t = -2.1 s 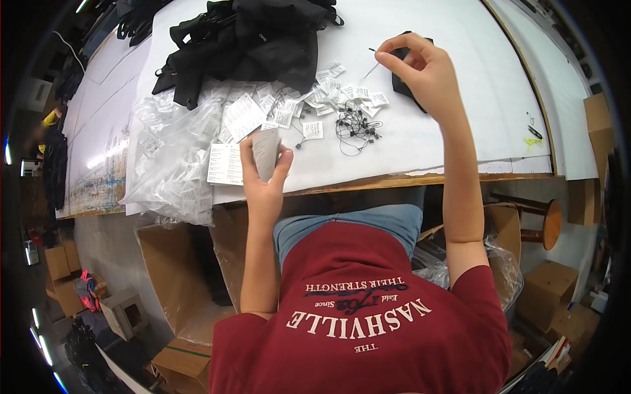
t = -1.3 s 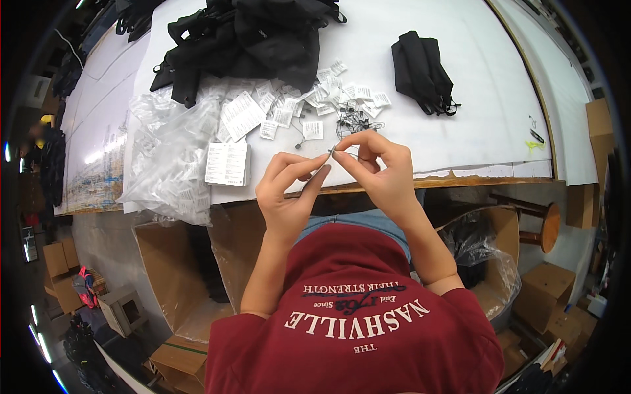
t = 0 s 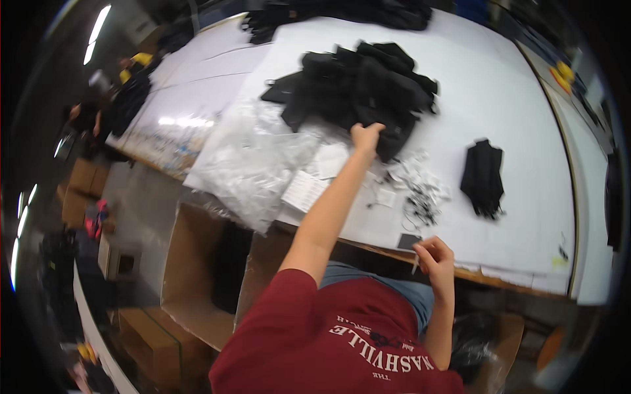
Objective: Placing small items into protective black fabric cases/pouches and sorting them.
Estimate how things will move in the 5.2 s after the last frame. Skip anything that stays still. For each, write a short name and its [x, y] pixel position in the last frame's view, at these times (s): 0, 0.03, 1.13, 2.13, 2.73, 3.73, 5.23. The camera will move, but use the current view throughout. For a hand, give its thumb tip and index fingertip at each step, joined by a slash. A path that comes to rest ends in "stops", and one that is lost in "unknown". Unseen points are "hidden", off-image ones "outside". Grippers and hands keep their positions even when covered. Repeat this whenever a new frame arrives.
black zippered fabric pouch: [385, 123] [391, 126] [382, 196] [379, 208] [374, 205] stops
gray folded hang tag: [409, 244] [414, 246] [417, 244] [397, 272] [407, 270] [412, 265] hidden
black tag string with snap lock: hidden hidden [424, 248] hidden [416, 247] [416, 262] [417, 250]
left hand: [386, 127]/[377, 124] [389, 127]/[381, 124] [362, 170]/[359, 155] [397, 254]/[397, 249] [408, 244]/[407, 243] [412, 262]/[406, 256] [411, 248]/[412, 246]
right hand: [417, 247]/[419, 250] [420, 248]/[421, 251] [425, 249]/[424, 250] [406, 262]/[407, 256] [427, 248]/[429, 246] [416, 263]/[420, 264] [427, 255]/[436, 219]

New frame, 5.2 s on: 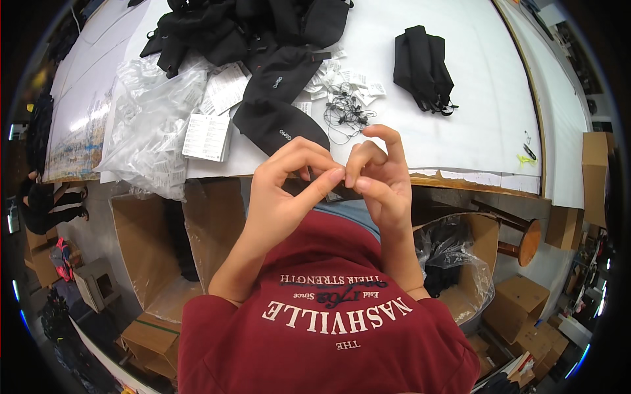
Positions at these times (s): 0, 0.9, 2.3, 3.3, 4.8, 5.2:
black zippered fabric pouch: [280, 130] [302, 148] [288, 129] [317, 172] [342, 160] [307, 122]
gray folded hang tag: hidden hidden [399, 166] [410, 124] hidden hidden
black tag string with snap lock: [344, 177] hidden [367, 140] [390, 160] hidden hidden
small white desiccant packet: [303, 107] [303, 107] [303, 107] [303, 107] [342, 152] hidden
left hand: [336, 176]/[336, 173] [284, 155]/[292, 140] [274, 142]/[269, 134] [303, 193]/[301, 182] [330, 138]/[319, 109] [308, 126]/[304, 105]
right hand: [360, 182]/[362, 128] [329, 164]/[317, 144] [391, 178]/[400, 155] [416, 121]/[413, 137] [372, 192]/[377, 184] [358, 165]/[369, 159]

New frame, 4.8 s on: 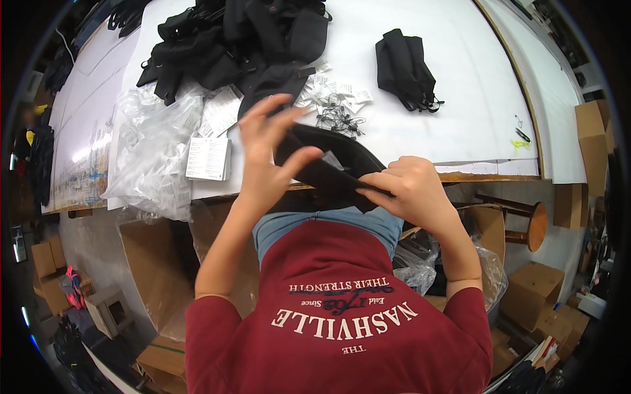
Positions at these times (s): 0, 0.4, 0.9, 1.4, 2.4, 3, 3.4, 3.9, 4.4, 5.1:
black zippered fabric pouch: [330, 165] [293, 135] [341, 175] [303, 141] [320, 143] [373, 84] [434, 68] stops
gray folded hang tag: [207, 158] [207, 158] [207, 158] [207, 158] [207, 158] [207, 158] [207, 158] [199, 156] [227, 164] [246, 156]
black tag string with snap lock: hidden hidden hidden hidden hidden hidden hidden hidden [332, 123] [396, 131]
left hand: [318, 147]/[303, 121] [295, 138]/[291, 120] [346, 179]/[344, 159] [301, 132]/[307, 125] [289, 151]/[282, 138] [234, 141]/[242, 134] [207, 158]/[184, 150] [195, 152]/[182, 161] [215, 155]/[209, 160] [264, 159]/[243, 143]
right hand: [365, 194]/[368, 185] [348, 169]/[357, 162] [378, 123]/[377, 115] [344, 189]/[354, 187] [357, 155]/[360, 140] [422, 92]/[422, 90] [440, 79]/[442, 86] [346, 123]/[350, 119] [335, 122]/[341, 116] [422, 136]/[425, 132]

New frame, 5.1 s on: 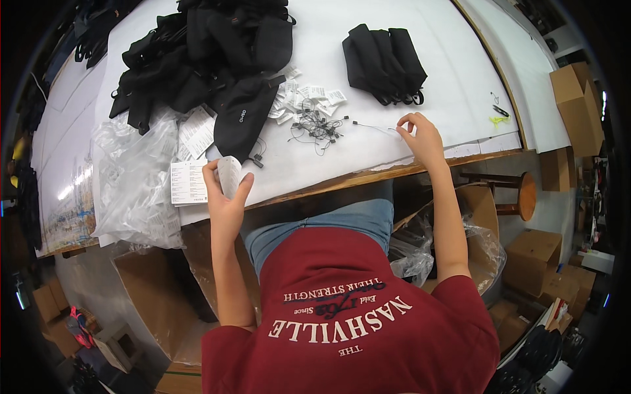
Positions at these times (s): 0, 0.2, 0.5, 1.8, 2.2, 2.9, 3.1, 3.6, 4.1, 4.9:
black zippered fabric pouch: [244, 116] [244, 116] [244, 116] [244, 116] [232, 120] [260, 159] [258, 159] [262, 164] stops
gray folded hang tag: [230, 175] [242, 174] [276, 170] [318, 194] [333, 184] [293, 208] [286, 206] [309, 205] [317, 203] [315, 185]
black tag string with snap lock: [375, 127] [376, 129] [369, 129] [315, 177] [337, 169] [325, 176] [320, 178] [309, 184] [308, 190] [311, 205]
left hand: [249, 175]/[225, 162] [260, 175]/[237, 160] [291, 173]/[283, 156] [305, 168]/[305, 172] [273, 90]/[268, 80] [285, 197]/[281, 190] [276, 190]/[273, 188] [296, 195]/[294, 189] [303, 196]/[300, 192] [303, 201]/[299, 198]
right hand: [401, 129]/[404, 125] [398, 133]/[401, 129] [373, 137]/[375, 136] [324, 186]/[324, 186] [340, 178]/[338, 180] [300, 196]/[299, 188] [301, 199]/[304, 193] [319, 179]/[322, 173] [313, 183]/[314, 187] [314, 201]/[318, 198]

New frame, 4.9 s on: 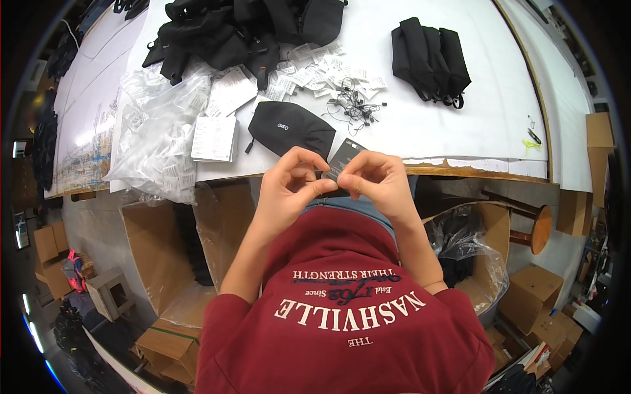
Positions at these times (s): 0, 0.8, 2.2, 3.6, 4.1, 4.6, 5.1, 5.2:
black zippered fabric pouch: [291, 131] [299, 122] [311, 133] [314, 135] [315, 134] [306, 139] [314, 143] [314, 136]
gray folded hang tag: [346, 158] hidden [361, 175] [424, 102] [317, 134] hidden hidden hidden
black tag string with snap lock: [335, 181] hidden [360, 152] [395, 130] hidden hidden hidden hidden
small white desiccant packet: hidden hidden [264, 105] [264, 105] [264, 105] [267, 105] [310, 127] hidden
left hand: [328, 175]/[324, 171] [298, 162]/[299, 147] [298, 149]/[294, 139] [313, 156]/[331, 135] [308, 132]/[300, 124] [272, 91]/[262, 94] [302, 129]/[298, 120] [301, 137]/[298, 124]
right hand: [339, 178]/[343, 176] [326, 143]/[320, 123] [352, 176]/[363, 133] [435, 99]/[427, 100] [326, 137]/[331, 127] [339, 154]/[339, 144] stops

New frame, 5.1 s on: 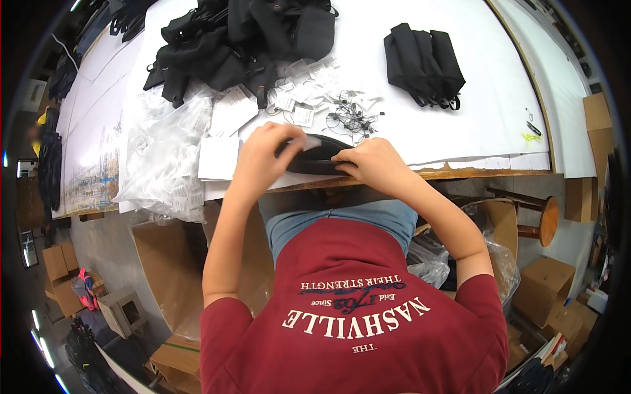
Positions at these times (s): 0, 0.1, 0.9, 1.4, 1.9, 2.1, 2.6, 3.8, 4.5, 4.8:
black zippered fabric pouch: [315, 158] [315, 151] [299, 151] [341, 177] [346, 186] [338, 184] [293, 150] [347, 171] [468, 72] [463, 69]
left hand: [302, 146]/[299, 137] [302, 153]/[299, 141] [296, 151]/[291, 136] [352, 178]/[348, 160] [346, 176]/[350, 166] [336, 158]/[342, 153] [273, 124]/[287, 122] [318, 165]/[315, 162] [231, 155]/[203, 143] [227, 155]/[193, 145]
right hand: [341, 167]/[339, 159] [343, 166]/[341, 158] [369, 159]/[358, 164] [364, 135]/[367, 127] [373, 140]/[374, 134] [368, 146]/[369, 140] [338, 200]/[338, 196] [376, 158]/[379, 153] [472, 80]/[471, 84] [476, 87]/[486, 89]

